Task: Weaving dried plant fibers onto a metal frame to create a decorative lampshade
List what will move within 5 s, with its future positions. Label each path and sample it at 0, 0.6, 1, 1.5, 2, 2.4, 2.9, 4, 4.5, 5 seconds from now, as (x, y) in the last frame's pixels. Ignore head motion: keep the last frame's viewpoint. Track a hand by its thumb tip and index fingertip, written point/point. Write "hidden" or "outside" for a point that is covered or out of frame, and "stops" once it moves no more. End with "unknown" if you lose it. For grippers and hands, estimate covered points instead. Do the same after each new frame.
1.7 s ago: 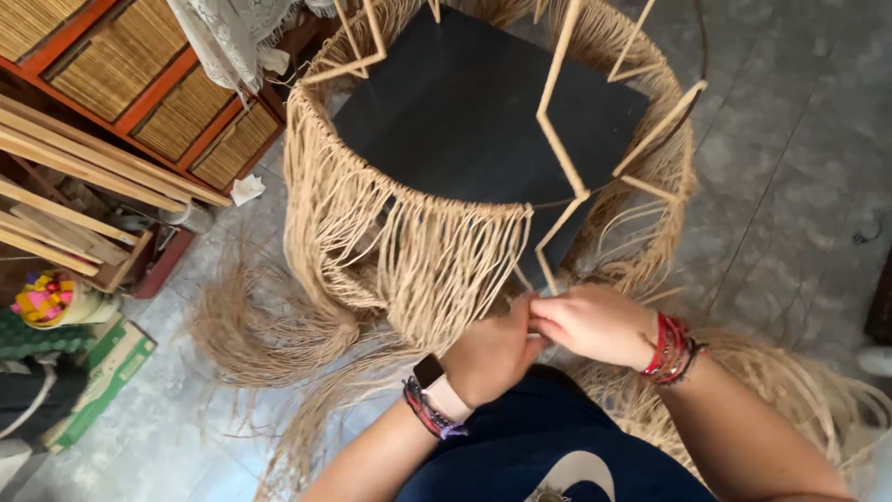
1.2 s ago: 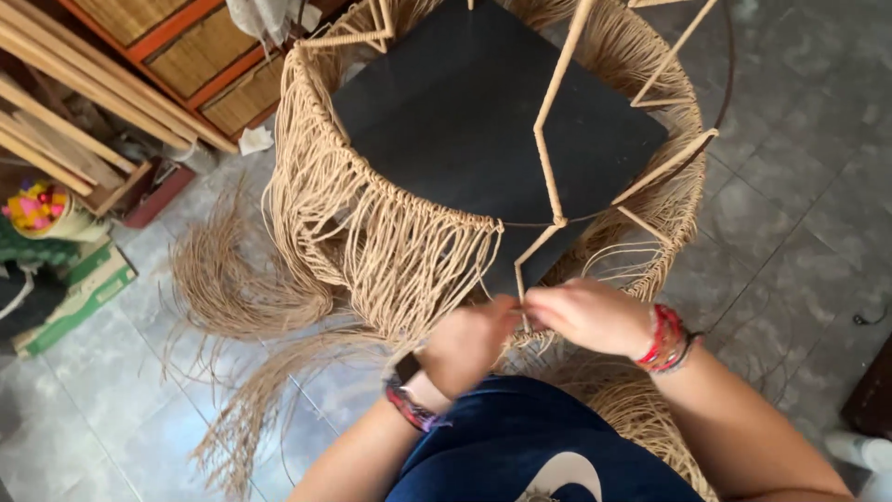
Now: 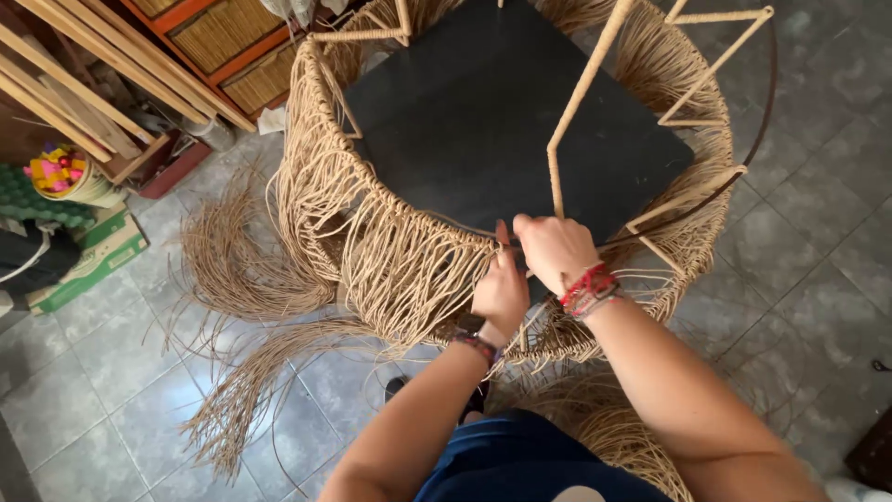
tan fiber strand: (507, 251) (537, 273) (538, 278) (511, 303) (513, 295) (516, 299) (519, 328) (516, 299) (508, 299) (504, 295)
left hand: (523, 271)/(508, 244) (540, 290)/(546, 287) (533, 281)/(532, 272) (499, 331)/(517, 323) (522, 340)/(528, 344) (535, 374)/(539, 388) (537, 354)/(539, 376) (510, 368)/(514, 387) (507, 370)/(502, 379) (507, 339)/(514, 346)
right hand: (524, 236)/(522, 236) (545, 315)/(544, 299) (555, 288)/(547, 289) (521, 291)/(521, 291) (516, 282)/(514, 289) (513, 280)/(512, 292) (510, 280)/(510, 295) (516, 278)/(511, 292) (515, 281)/(510, 293) (510, 280)/(505, 285)

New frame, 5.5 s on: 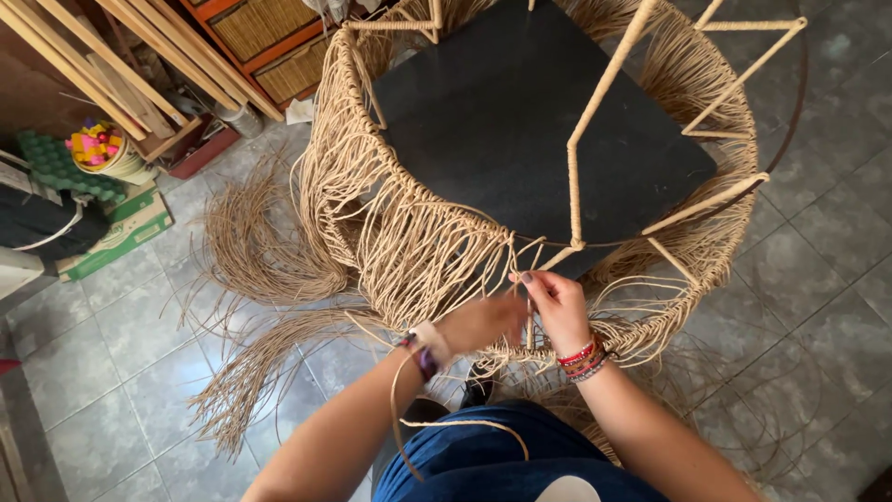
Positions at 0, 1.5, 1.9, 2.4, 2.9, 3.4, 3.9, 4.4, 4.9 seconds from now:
tan fiber strand: (513, 286) (522, 247) (516, 245) (516, 286) (427, 292) hidden hidden hidden hidden
left hand: (509, 326)/(519, 339) (517, 194)/(510, 199) (502, 181)/(504, 185) (515, 309)/(537, 312) (346, 352)/(358, 331) (500, 425)/(523, 422) outside outside outside
right hand: (522, 275)/(517, 276) (535, 290)/(519, 291) (533, 305)/(518, 308) (541, 292)/(554, 297) (519, 241)/(516, 233) (514, 444)/(526, 413) outside outside outside

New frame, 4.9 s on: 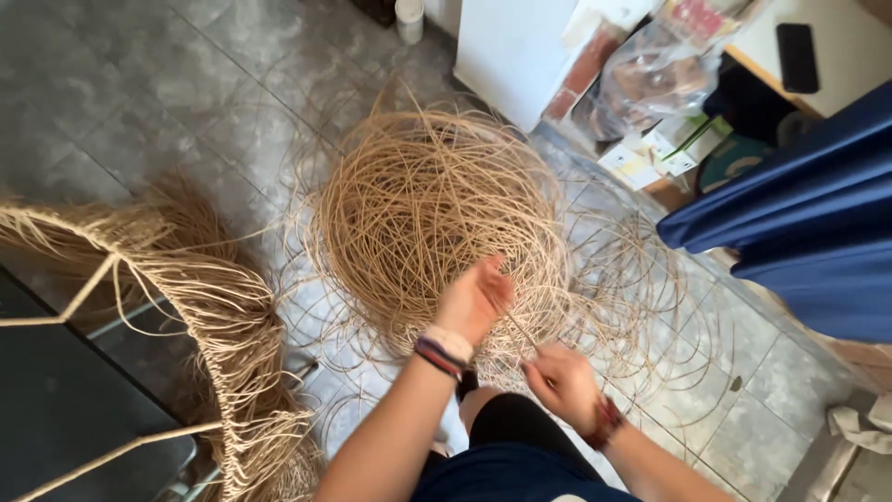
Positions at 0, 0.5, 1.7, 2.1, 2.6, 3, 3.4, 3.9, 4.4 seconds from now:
tan fiber strand: (520, 329) (525, 350) (538, 326) (538, 317) (555, 347) (553, 432) outside outside (711, 471)
left hand: (474, 265)/(501, 263) (521, 375)/(529, 383) (539, 344)/(550, 356) (496, 261)/(523, 266) (547, 337)/(553, 351) (540, 420)/(558, 411) outside (560, 426)/(579, 449) (611, 498)/outside
right hand: (525, 363)/(543, 384) (513, 297)/(491, 305) (556, 300)/(525, 289) (555, 346)/(542, 352) (554, 323)/(538, 325) (563, 445)/(539, 434) (603, 499)/(579, 494) outside outside/(661, 500)

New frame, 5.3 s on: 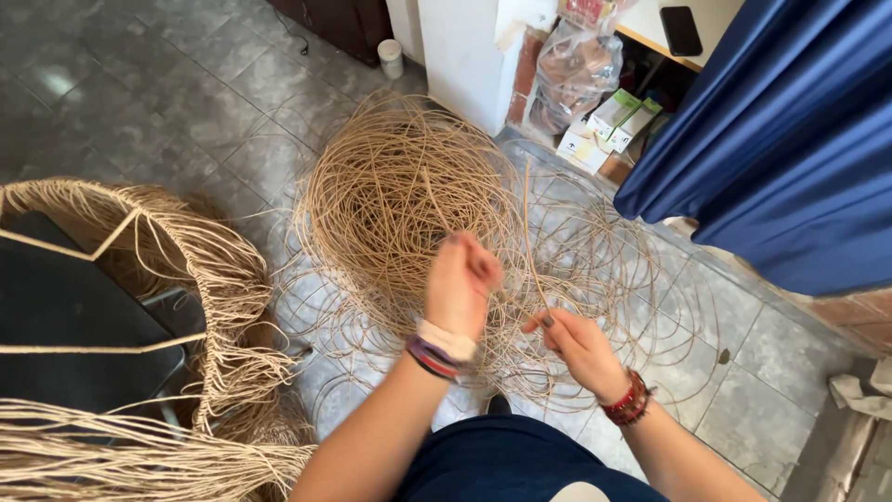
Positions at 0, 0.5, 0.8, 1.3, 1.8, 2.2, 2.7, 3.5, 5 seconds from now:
tan fiber strand: (534, 283) (506, 290) (508, 275) (468, 295) (327, 345) (209, 425) (123, 437) (96, 364) outside
left hand: (468, 238)/(478, 240) (483, 246)/(508, 242) (462, 251)/(481, 258) (397, 333)/(394, 341) (297, 411)/(303, 401) (205, 450)/(208, 435) (128, 454)/(132, 448) (113, 367)/(96, 386) outside
right hand: (546, 318)/(526, 333) (537, 328)/(514, 341) (565, 306)/(555, 310) (560, 274)/(552, 278) (378, 311)/(386, 311) (217, 414)/(233, 406) (117, 427)/(139, 406) (94, 344)/(100, 358) outside

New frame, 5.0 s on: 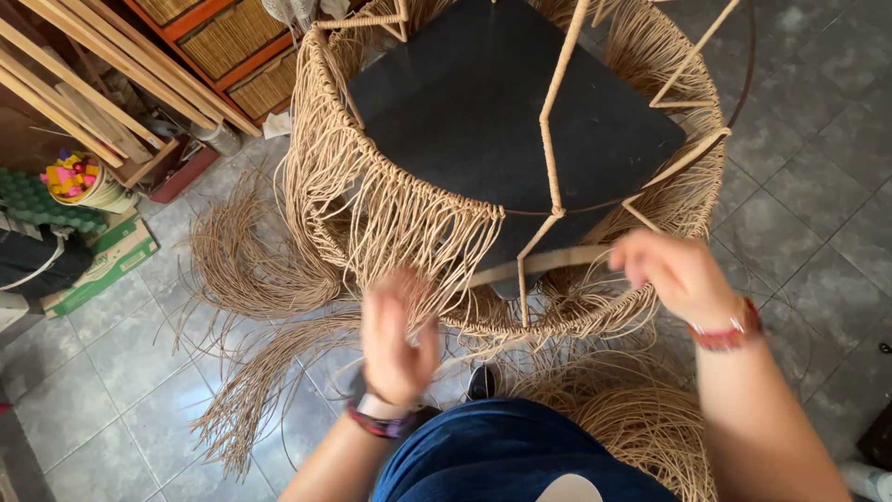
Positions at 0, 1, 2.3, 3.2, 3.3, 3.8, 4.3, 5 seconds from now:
tan fiber strand: (537, 262) (532, 243) (516, 264) (508, 263) (512, 268) (509, 259) (509, 257) (503, 253)
left hand: (443, 312)/(446, 284) (530, 251)/(541, 243) (525, 322)/(529, 329) (522, 299)/(530, 308) (523, 331)/(527, 345) (518, 309)/(535, 320) (517, 332)/(519, 345) (507, 334)/(495, 351)
right hand: (628, 247)/(608, 255) (543, 275)/(541, 269) (521, 252)/(521, 256) (514, 259)/(509, 249) (512, 257)/(508, 246) (508, 261)/(505, 249) stops

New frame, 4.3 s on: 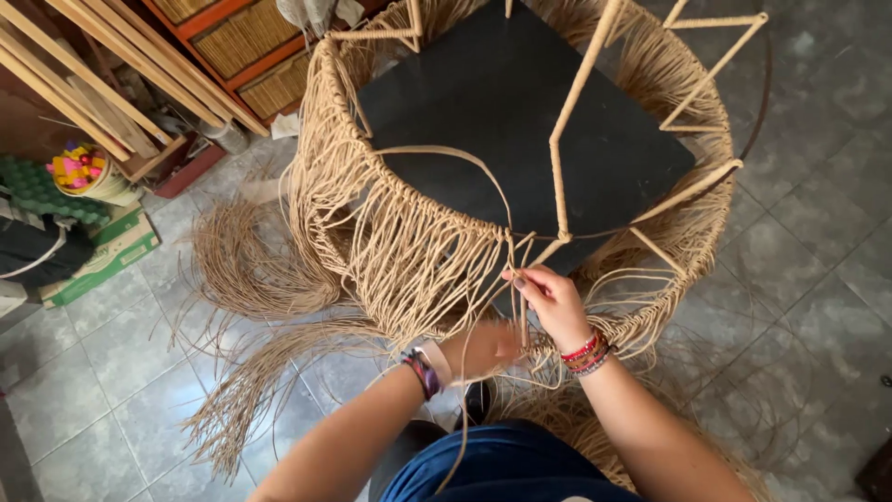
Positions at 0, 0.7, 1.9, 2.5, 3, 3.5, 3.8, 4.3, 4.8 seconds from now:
tan fiber strand: (511, 276) (506, 273) (512, 266) (518, 239) (512, 235) (506, 285) (501, 281) hidden hidden
left hand: (516, 354)/(518, 366) (506, 356)/(493, 372) (515, 275)/(512, 269) (505, 185)/(500, 191) (502, 166)/(497, 176) (493, 286)/(510, 283) (499, 321)/(513, 327) (411, 338)/(418, 332) outside
right hand: (512, 280)/(507, 271) (510, 281)/(502, 273) (515, 277)/(506, 283) (539, 293)/(525, 290) (534, 295)/(520, 303) (515, 330)/(499, 333) (521, 244)/(519, 229) (512, 255)/(518, 228) outside

